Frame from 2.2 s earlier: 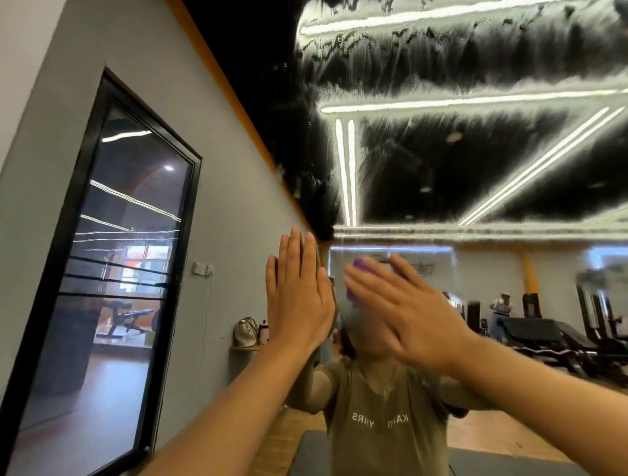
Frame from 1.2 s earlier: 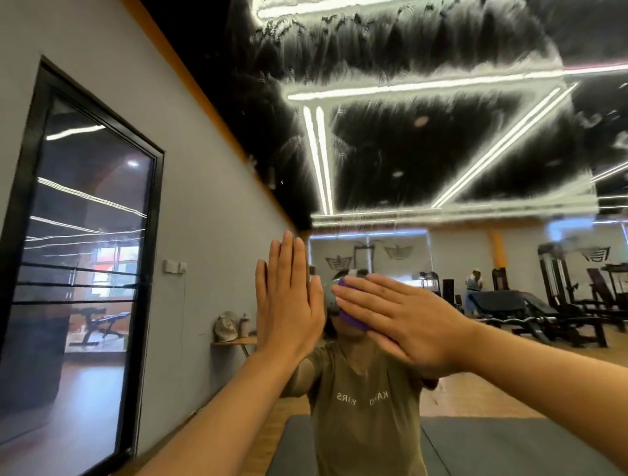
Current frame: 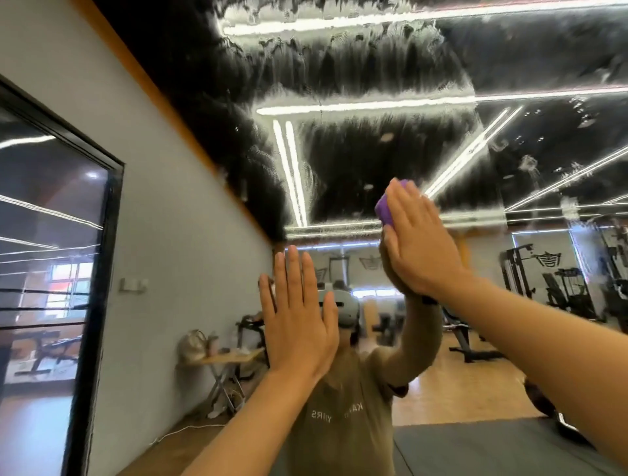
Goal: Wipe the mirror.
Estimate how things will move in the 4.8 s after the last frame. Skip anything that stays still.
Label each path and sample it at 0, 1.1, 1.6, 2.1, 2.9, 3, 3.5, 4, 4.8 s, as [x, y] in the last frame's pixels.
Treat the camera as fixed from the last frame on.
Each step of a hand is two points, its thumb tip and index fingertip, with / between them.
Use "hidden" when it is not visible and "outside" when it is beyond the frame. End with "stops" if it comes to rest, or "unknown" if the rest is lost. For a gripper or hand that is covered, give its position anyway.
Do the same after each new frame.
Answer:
purple cleaning sponge: [389, 205] [433, 332] [465, 213] [492, 345] [511, 433] [508, 424] [486, 317] [496, 400] [480, 442]
left hand: [327, 287]/[301, 255] [339, 288]/[302, 251] [351, 304]/[318, 265] [370, 337]/[344, 289] [372, 336]/[344, 290] [371, 336]/[343, 289] [371, 338]/[344, 291] [371, 351]/[348, 302] [369, 366]/[348, 315]
right hand: [385, 226]/[389, 188] [440, 360]/[421, 314] [461, 229]/[469, 189] [489, 364]/[492, 313] [509, 459]/[508, 400] [504, 446]/[503, 389] [483, 335]/[492, 289] [495, 424]/[493, 370] [478, 463]/[473, 407]

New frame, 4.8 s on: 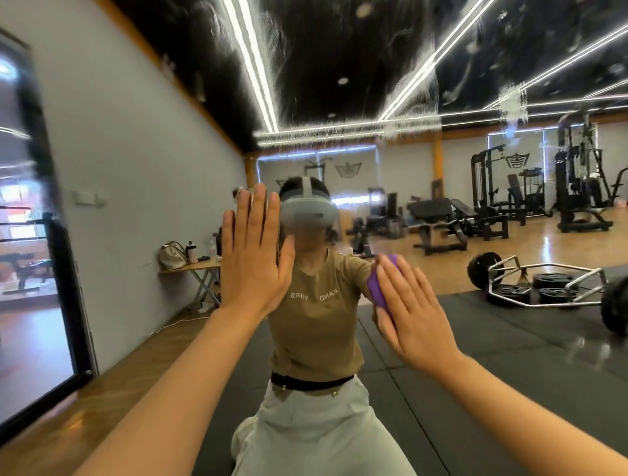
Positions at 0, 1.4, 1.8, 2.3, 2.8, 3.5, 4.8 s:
purple cleaning sponge: [380, 285] [346, 285] [335, 256] [318, 315] [301, 182] [283, 255] [245, 309]
left hand: [288, 233]/[267, 188] [283, 252]/[264, 208] [285, 255]/[265, 208] [231, 279]/[214, 232] [226, 282]/[211, 235] [219, 286]/[212, 242] [215, 290]/[206, 244]
right hand: [376, 299]/[379, 260] [342, 304]/[349, 261] [332, 276]/[340, 233] [314, 328]/[321, 289] [293, 197]/[312, 154] [278, 270]/[287, 226] [245, 329]/[242, 284]

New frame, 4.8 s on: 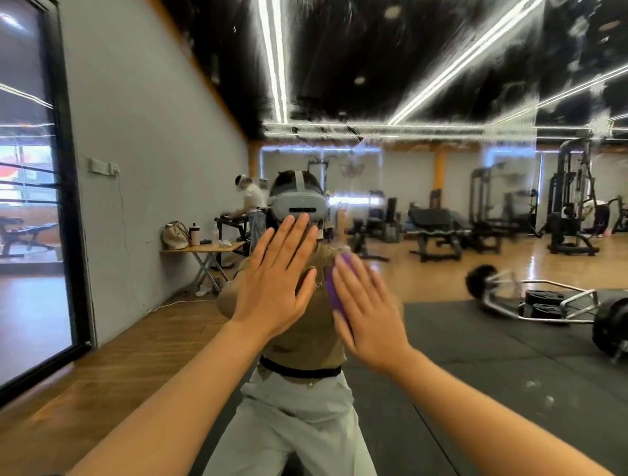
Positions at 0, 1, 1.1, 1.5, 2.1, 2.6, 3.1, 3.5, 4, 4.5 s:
purple cleaning sponge: [338, 286] [308, 323] [304, 325] [328, 143] [283, 253] [270, 229] [247, 163] [229, 256] [223, 122] [208, 312]
left hand: [312, 265]/[308, 221] [266, 271]/[257, 226] [262, 273]/[255, 228] [247, 275]/[240, 230] [234, 279]/[229, 236] [227, 276]/[224, 234] [207, 275]/[198, 232] [194, 272]/[179, 229] [179, 271]/[177, 231] [157, 270]/[139, 226]
right hand: [334, 304]/[337, 262] [316, 354]/[294, 320] [318, 351]/[292, 321] [329, 161]/[332, 117] [294, 268]/[269, 236] [276, 250]/[257, 210] [251, 178]/[242, 144] [236, 272]/[212, 241] [228, 138]/[217, 104] [227, 331]/[193, 312]

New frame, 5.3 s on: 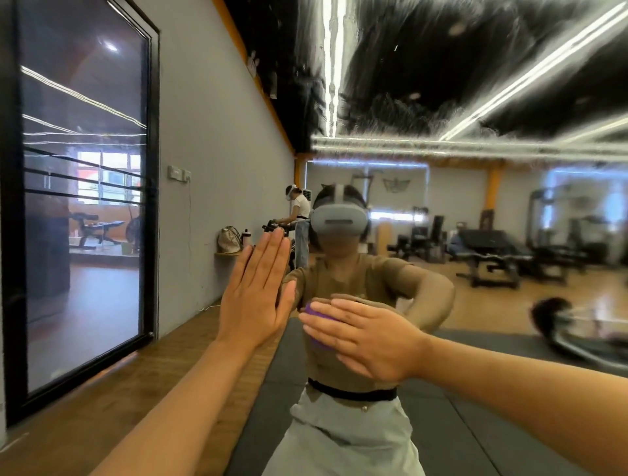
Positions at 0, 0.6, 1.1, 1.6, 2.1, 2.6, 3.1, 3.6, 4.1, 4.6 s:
purple cleaning sponge: [319, 320] [349, 177] [321, 307] [313, 292] [338, 272] [335, 394] [380, 265] [374, 399] [437, 263] [436, 367]
left hand: [290, 278]/[281, 234] [290, 276]/[281, 233] [293, 280]/[281, 234] [284, 302]/[271, 257] [278, 333]/[270, 286] [304, 345]/[274, 300] [319, 353]/[305, 310] [334, 345]/[304, 304] [349, 344]/[312, 306] [385, 359]/[366, 315]
right hand: [335, 351]/[307, 322] [347, 197]/[350, 148] [337, 324]/[308, 293] [317, 324]/[304, 280] [340, 291]/[325, 249] [345, 426]/[321, 391] [383, 286]/[375, 244] [386, 427]/[363, 393] [436, 282]/[443, 241] [445, 393]/[423, 359]

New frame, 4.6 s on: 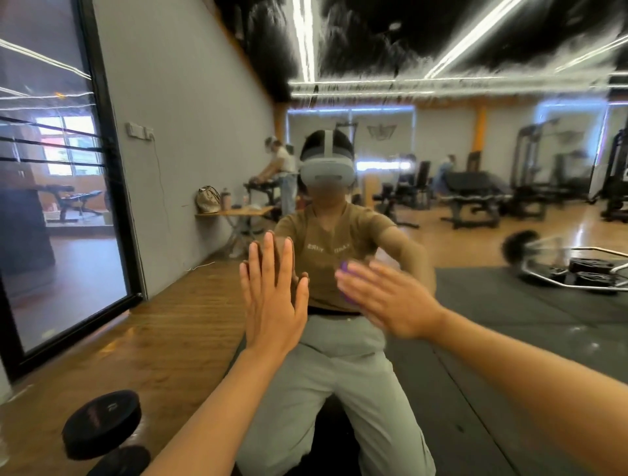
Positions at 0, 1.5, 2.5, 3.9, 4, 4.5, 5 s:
purple cleaning sponge: [349, 280] [411, 313] [451, 315] [522, 175] [519, 203] [530, 242] [531, 270]
left hand: [301, 275]/[281, 238] [356, 247]/[327, 215] [391, 244]/[375, 206] [401, 245]/[373, 210] stops
right hand: [357, 301]/[337, 274] [415, 334]/[400, 308] [454, 334]/[439, 307] [519, 187]/[544, 145] [519, 217]/[537, 179] [525, 252]/[544, 214] [525, 279]/[547, 243]

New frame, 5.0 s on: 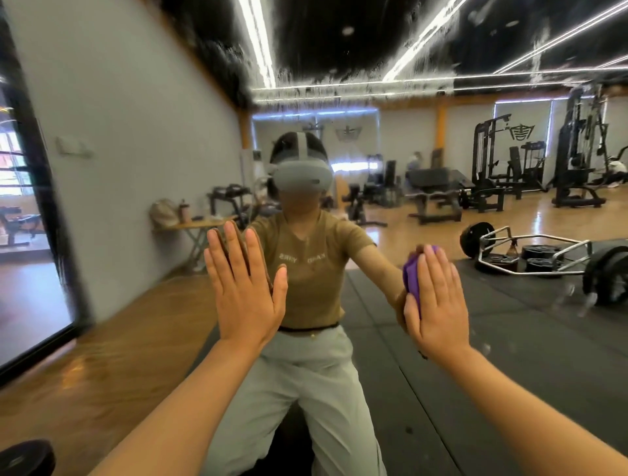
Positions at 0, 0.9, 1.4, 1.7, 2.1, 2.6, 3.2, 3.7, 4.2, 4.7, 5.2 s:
purple cleaning sponge: [413, 279] [413, 284] [412, 345] [415, 289] [409, 395] [408, 322] [390, 336] [379, 412] [366, 297] [347, 386] [319, 372]
left hand: [279, 260]/[241, 228] [288, 272]/[248, 239] [293, 301]/[270, 262] [294, 322]/[273, 284] [289, 334]/[272, 302] [289, 336]/[272, 304] [288, 337]/[273, 304] [289, 336]/[273, 304] [288, 337]/[274, 304] [284, 343]/[273, 305] [266, 355]/[255, 318]
right hand: [410, 289]/[424, 250] [412, 297]/[427, 263] [406, 356]/[415, 322] [412, 298]/[430, 263] [402, 406]/[407, 376] [406, 332]/[423, 300] [387, 340]/[404, 307] [371, 422]/[384, 389] [361, 304]/[388, 273] [341, 393]/[356, 358] [317, 383]/[326, 349]

